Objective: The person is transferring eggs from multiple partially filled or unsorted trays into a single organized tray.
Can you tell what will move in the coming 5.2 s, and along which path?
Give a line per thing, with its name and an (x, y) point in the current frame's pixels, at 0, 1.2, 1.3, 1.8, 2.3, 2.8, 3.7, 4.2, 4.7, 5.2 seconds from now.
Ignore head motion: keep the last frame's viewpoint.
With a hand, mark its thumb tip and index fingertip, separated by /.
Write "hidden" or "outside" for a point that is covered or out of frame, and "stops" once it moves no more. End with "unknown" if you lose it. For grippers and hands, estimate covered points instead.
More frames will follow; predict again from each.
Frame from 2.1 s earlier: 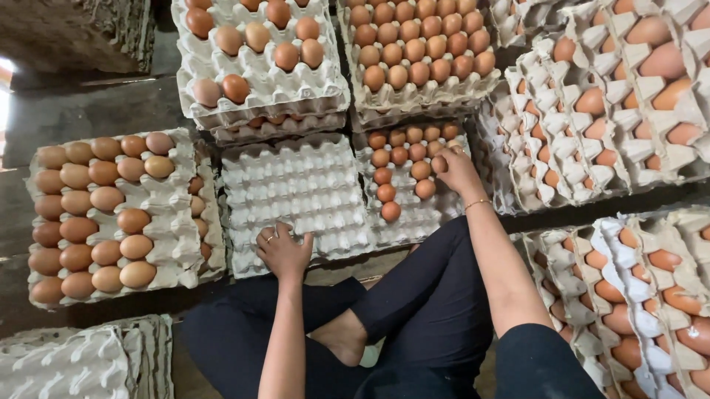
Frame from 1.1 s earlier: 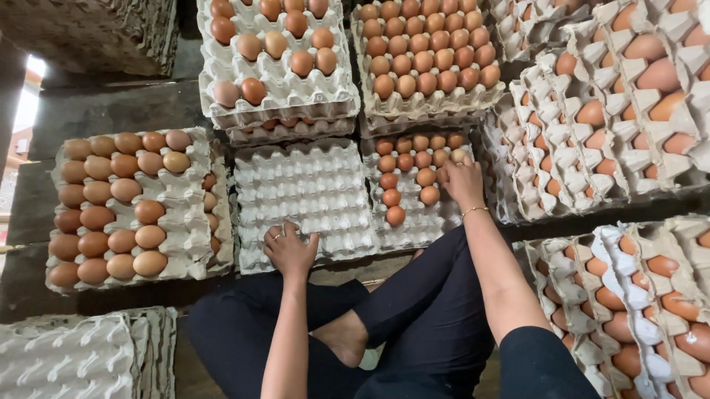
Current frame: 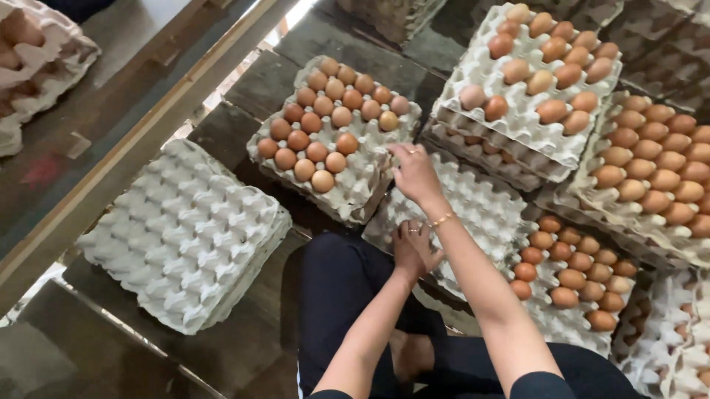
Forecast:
brown egg: (346, 143) (499, 244) (538, 259) (595, 287) (556, 267) stops
brown egg: (316, 152) (316, 152) (316, 152) (316, 152) (316, 152) (316, 152) (316, 152) (311, 151) (307, 150) (356, 149)
left hand: (440, 252)/(425, 229) (440, 261)/(426, 241) (439, 260)/(425, 242) (441, 254)/(430, 238) (439, 253)/(431, 240) (440, 252)/(432, 239) (445, 257)/(429, 232) (410, 244)/(406, 236) (394, 238)/(390, 230) (410, 242)/(405, 235)
right hand: (393, 169)/(385, 150) (505, 221)/(496, 228) (548, 238)/(536, 243) (576, 287)/(602, 279) (550, 276)/(565, 261) (553, 277)/(564, 267) (494, 196)/(487, 180) (291, 154)/(296, 134) (286, 148)/(300, 134) (369, 147)/(360, 135)

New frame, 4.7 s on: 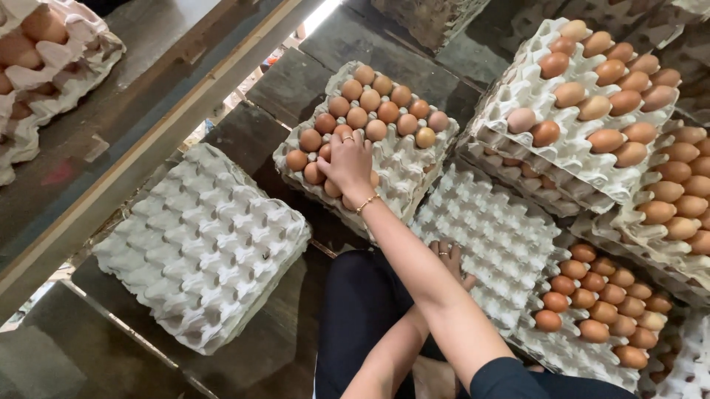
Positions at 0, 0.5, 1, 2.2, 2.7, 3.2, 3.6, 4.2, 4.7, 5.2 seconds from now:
brown egg: (338, 164) (395, 170) (541, 282) (575, 316) stops
brown egg: (388, 112) (388, 112) (388, 112) (388, 112) (388, 112) (388, 112) (388, 112) (384, 114) (483, 189) (608, 331)
left hand: (420, 259)/(417, 251) (435, 263)/(430, 255) (469, 288)/(454, 263) (465, 276)/(458, 261) (465, 278)/(459, 263) (466, 281)/(453, 261) (473, 284)/(455, 256) (466, 277)/(449, 252) (469, 290)/(451, 263) (464, 284)/(453, 266)
right hand: (318, 161)/(333, 147) (410, 172)/(401, 158) (591, 276)/(549, 266) (569, 327)/(588, 313) (628, 325)/(642, 319) (607, 275)/(599, 263) (410, 138)/(415, 131) (379, 118)/(392, 101) (498, 188)/(483, 175) (608, 306)/(602, 310)

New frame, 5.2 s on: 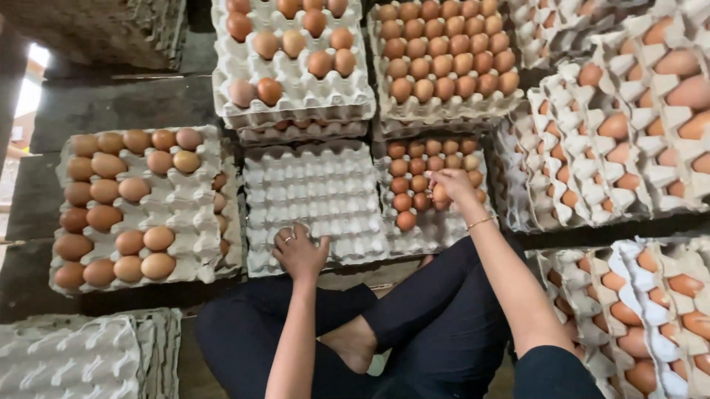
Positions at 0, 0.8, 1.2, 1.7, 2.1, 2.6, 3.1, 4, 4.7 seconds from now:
brown egg: (419, 184) (419, 184) (419, 184) (419, 184) (421, 177) (402, 176) (401, 183) stops
brown egg: (440, 192) hidden hidden hidden hidden hidden (432, 175) (423, 180) (421, 181)
reddish-brown egg: (399, 185) (402, 178) (406, 234) stops
right hand: (428, 174)/(428, 180) (396, 186)/(407, 180) (407, 238)/(414, 236) (409, 236)/(418, 233) (421, 179)/(429, 182) (397, 180)/(410, 180) (418, 155)/(422, 159) (421, 186)/(422, 175) (425, 201)/(425, 193)

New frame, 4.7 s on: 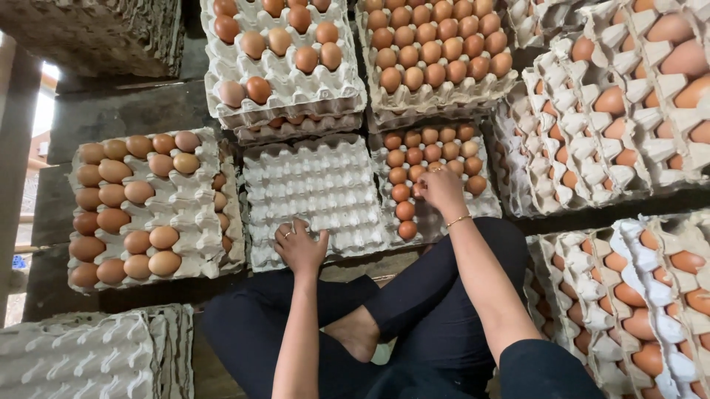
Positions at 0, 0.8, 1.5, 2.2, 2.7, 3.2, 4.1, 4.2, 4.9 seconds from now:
brown egg: hidden (297, 1) (297, 1) outside outside (369, 108) (473, 205) stops
right hand: (421, 192)/(420, 184) (414, 186)/(420, 178) (301, 55)/(297, 45) (289, 15)/(293, 6) outside (367, 112)/(363, 91) (468, 217)/(477, 199) (468, 217)/(477, 199) (469, 205)/(483, 206)

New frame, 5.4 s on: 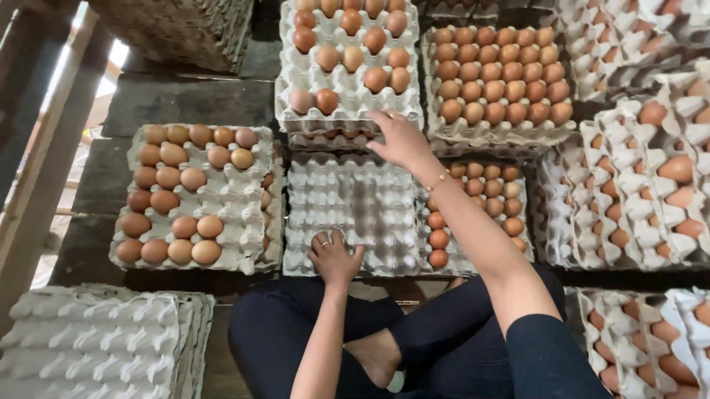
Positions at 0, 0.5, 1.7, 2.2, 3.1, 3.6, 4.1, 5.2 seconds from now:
dark brown egg: (326, 100) (332, 98) (364, 227) (358, 229) (369, 228) stops
light brown egg: (209, 226) (209, 226) (209, 226) (209, 226) (212, 224) (252, 212) (372, 211) (368, 209)
left hand: (358, 248)/(342, 240) (359, 249)/(340, 240) (350, 243)/(342, 237) (355, 248)/(349, 230) (329, 252)/(322, 246) (365, 250)/(358, 238) (366, 246)/(353, 230) (370, 240)/(361, 223)
right hand: (372, 146)/(370, 116) (328, 119)/(327, 91) (363, 240)/(363, 218) (363, 241)/(357, 221) (226, 235)/(207, 229) (257, 214)/(249, 198) (371, 218)/(375, 204) (429, 212)/(421, 211)

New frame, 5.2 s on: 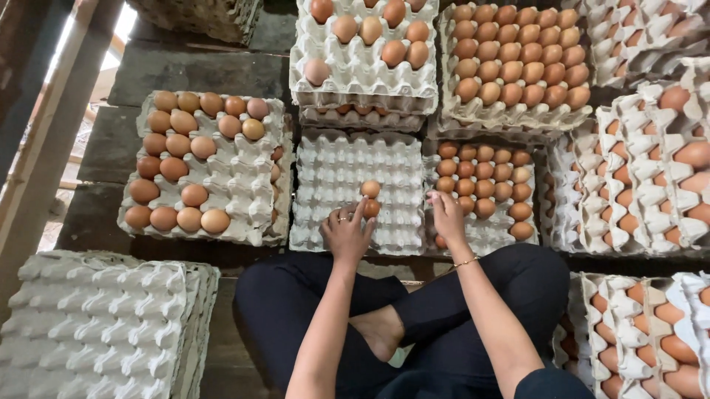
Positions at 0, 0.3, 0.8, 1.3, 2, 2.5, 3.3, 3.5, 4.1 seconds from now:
brown egg: (393, 52) (393, 52) (394, 53) (395, 61) (391, 191) stops
light brown egg: (417, 54) (417, 54) (417, 54) (417, 54) (417, 54) (417, 54) (418, 52) (419, 55) (399, 207)
right hand: (433, 193)/(425, 193) (418, 157)/(416, 150) (396, 64)/(403, 39) (391, 72)/(400, 50) (390, 205)/(393, 186) (393, 201)/(394, 184) (408, 58)/(427, 47) (407, 62)/(426, 49) (390, 211)/(406, 201)

